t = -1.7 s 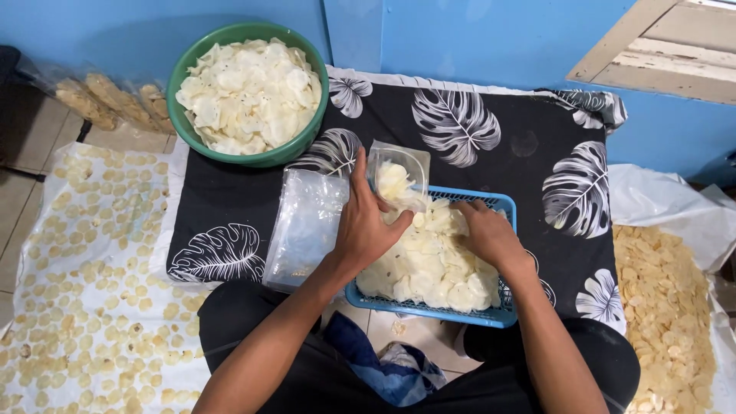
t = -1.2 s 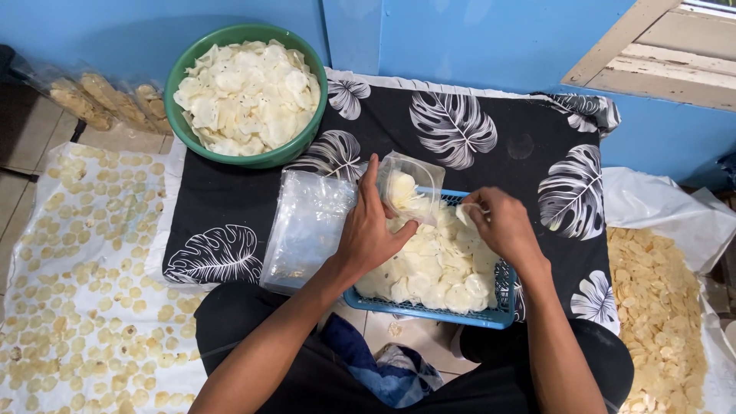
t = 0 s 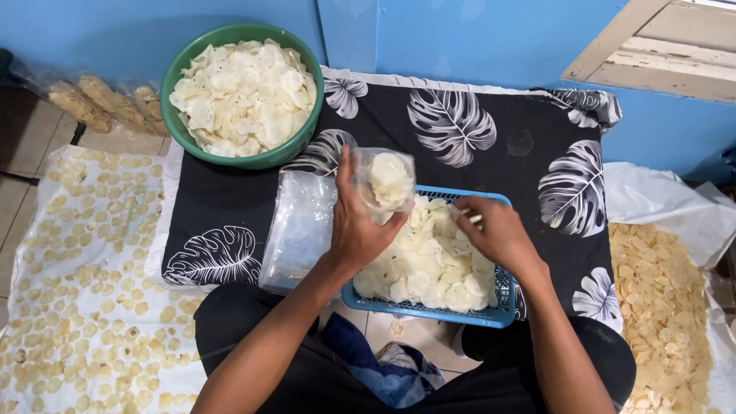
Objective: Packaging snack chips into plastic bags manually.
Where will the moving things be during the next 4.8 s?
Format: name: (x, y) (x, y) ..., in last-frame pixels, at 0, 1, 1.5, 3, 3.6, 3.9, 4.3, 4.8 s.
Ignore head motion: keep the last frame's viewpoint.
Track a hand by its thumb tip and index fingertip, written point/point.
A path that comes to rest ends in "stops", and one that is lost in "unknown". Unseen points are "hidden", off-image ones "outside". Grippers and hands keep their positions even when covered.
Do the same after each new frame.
clear plastic bag of chips: (385, 181) (392, 184) (399, 189) (378, 170) (411, 196) (376, 175) (367, 165) (373, 174)
left hand: (408, 200)/(344, 149) (400, 214)/(362, 150) (402, 217)/(368, 152) (403, 198)/(342, 143) (443, 244)/(371, 151) (407, 208)/(339, 139) (390, 194)/(322, 130) (384, 201)/(335, 141)
right hand: (461, 219)/(457, 209) (443, 223)/(438, 220) (475, 183)/(474, 173) (462, 190)/(459, 179) (420, 237)/(424, 177) (408, 248)/(435, 168) (432, 222)/(455, 172) (435, 217)/(448, 177)

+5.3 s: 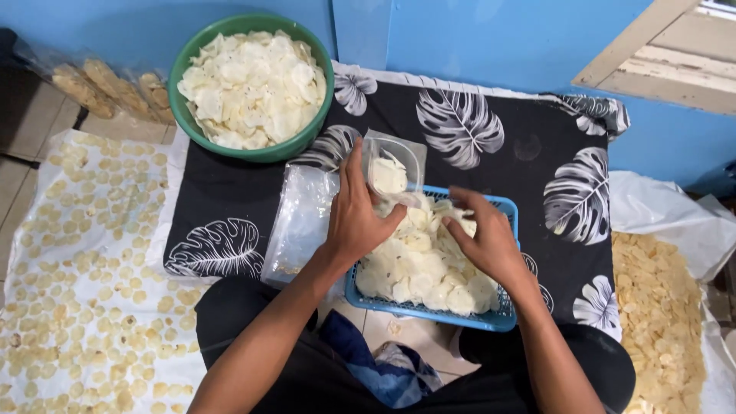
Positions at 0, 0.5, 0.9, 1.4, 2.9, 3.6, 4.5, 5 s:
clear plastic bag of chips: (392, 173) (400, 182) (401, 179) (403, 181) (406, 180) (393, 173) stops
left hand: (403, 204)/(362, 140) (400, 214)/(375, 149) (399, 211)/(374, 153) (401, 215)/(377, 154) (402, 215)/(378, 155) (410, 201)/(356, 139) (403, 211)/(365, 144) (402, 211)/(367, 145)
right hand: (446, 222)/(452, 191) (445, 226)/(439, 215) (462, 227)/(454, 219) (443, 231)/(447, 224) (472, 196)/(484, 174) (473, 194)/(468, 188) (443, 213)/(437, 191) (444, 217)/(443, 206)

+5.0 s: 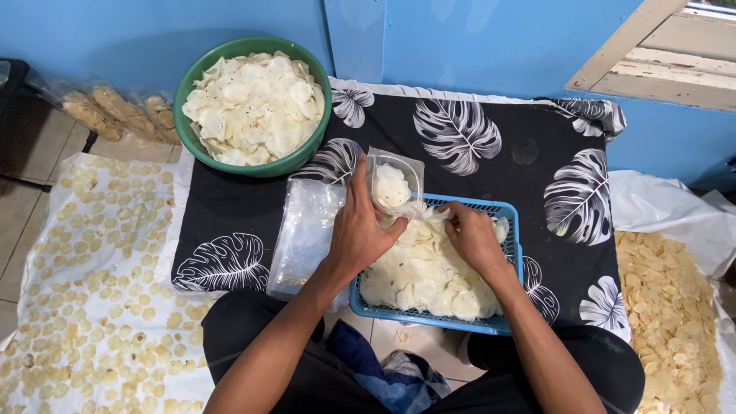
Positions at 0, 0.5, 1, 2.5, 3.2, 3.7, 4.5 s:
clear plastic bag of chips: (394, 184) (395, 186) (398, 187) (372, 171) (401, 231) (369, 196) (383, 192)
left hand: (402, 221)/(365, 157) (402, 222)/(368, 159) (403, 224)/(369, 160) (384, 204)/(342, 151) (430, 265)/(384, 193) (402, 220)/(346, 164) (409, 216)/(360, 163)
right hand: (445, 225)/(444, 214) (456, 212)/(456, 208) (456, 229)/(446, 211) (451, 223)/(450, 211) (416, 257)/(413, 196) (429, 237)/(430, 217) (460, 222)/(454, 207)

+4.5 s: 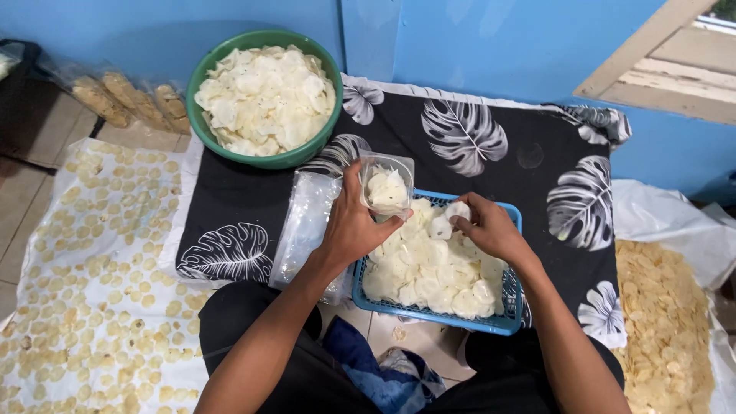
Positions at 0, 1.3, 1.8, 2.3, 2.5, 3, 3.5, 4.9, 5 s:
clear plastic bag of chips: (386, 187) (413, 203) (414, 205) (389, 174) (388, 174) (394, 176) (398, 180) (417, 198) (417, 196)
white snack chip: hidden hidden hidden hidden hidden hidden (454, 212) (444, 204) (437, 203)
left hand: (412, 212)/(365, 158) (414, 230)/(390, 172) (417, 236)/(396, 172) (412, 202)/(364, 150) (403, 199)/(362, 147) (402, 205)/(367, 154) (404, 211)/(371, 158) (415, 230)/(395, 172) (415, 229)/(394, 172)
right hand: (460, 221)/(455, 206) (475, 195)/(461, 191) (432, 201)/(436, 166) (480, 187)/(469, 178) (468, 197)/(463, 190) (441, 250)/(431, 237) (463, 214)/(459, 199) (443, 189)/(438, 189) (438, 193)/(433, 188)

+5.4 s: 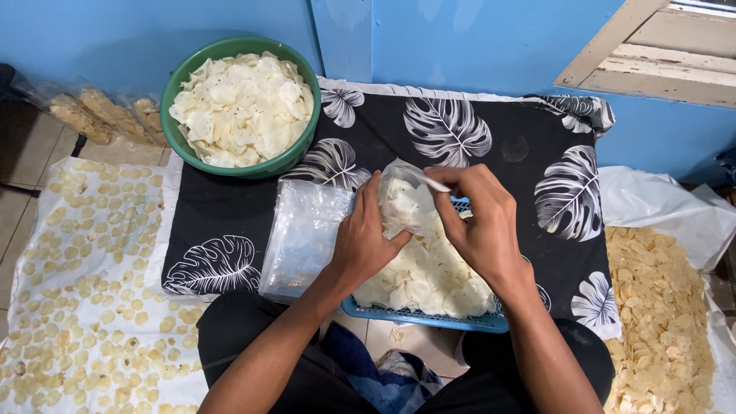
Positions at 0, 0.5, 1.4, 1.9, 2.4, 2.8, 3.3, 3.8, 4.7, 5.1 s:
clear plastic bag of chips: (407, 199) (407, 200) (409, 206) (411, 211) (411, 215) (366, 179) (370, 181) (377, 185) (399, 207) (401, 205)
white snack chip: (436, 184) (422, 191) hidden hidden hidden hidden hidden hidden hidden hidden
left hand: (403, 230)/(378, 176) (405, 231)/(380, 174) (409, 241)/(391, 177) (412, 240)/(385, 176) (417, 246)/(394, 181) (402, 203)/(326, 144) (398, 211)/(337, 154) (397, 217)/(348, 158) (405, 236)/(379, 170) (405, 238)/(382, 171)
right hand: (438, 183)/(429, 177) (434, 196)/(434, 194) (423, 217)/(423, 209) (436, 214)/(441, 210) (426, 221)/(421, 213) (459, 183)/(443, 161) (429, 232)/(436, 221) (437, 225)/(441, 221) (422, 225)/(416, 225) (425, 220)/(418, 220)

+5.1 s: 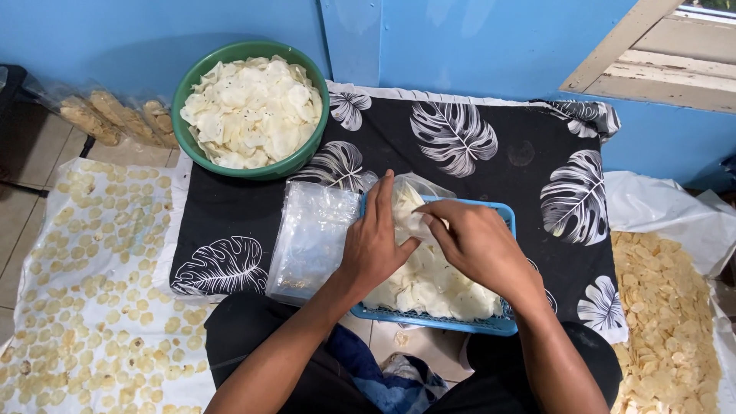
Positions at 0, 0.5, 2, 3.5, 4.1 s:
clear plastic bag of chips: (409, 206) (412, 206) (410, 207) (382, 180) (364, 178)
left hand: (413, 238)/(391, 172) (412, 240)/(393, 173) (417, 237)/(386, 170) (397, 211)/(348, 143) (390, 205)/(333, 144)
right hand: (435, 220)/(427, 220) (441, 225)/(438, 225) (428, 225)/(431, 238) (448, 217)/(443, 188) (423, 244)/(419, 239)

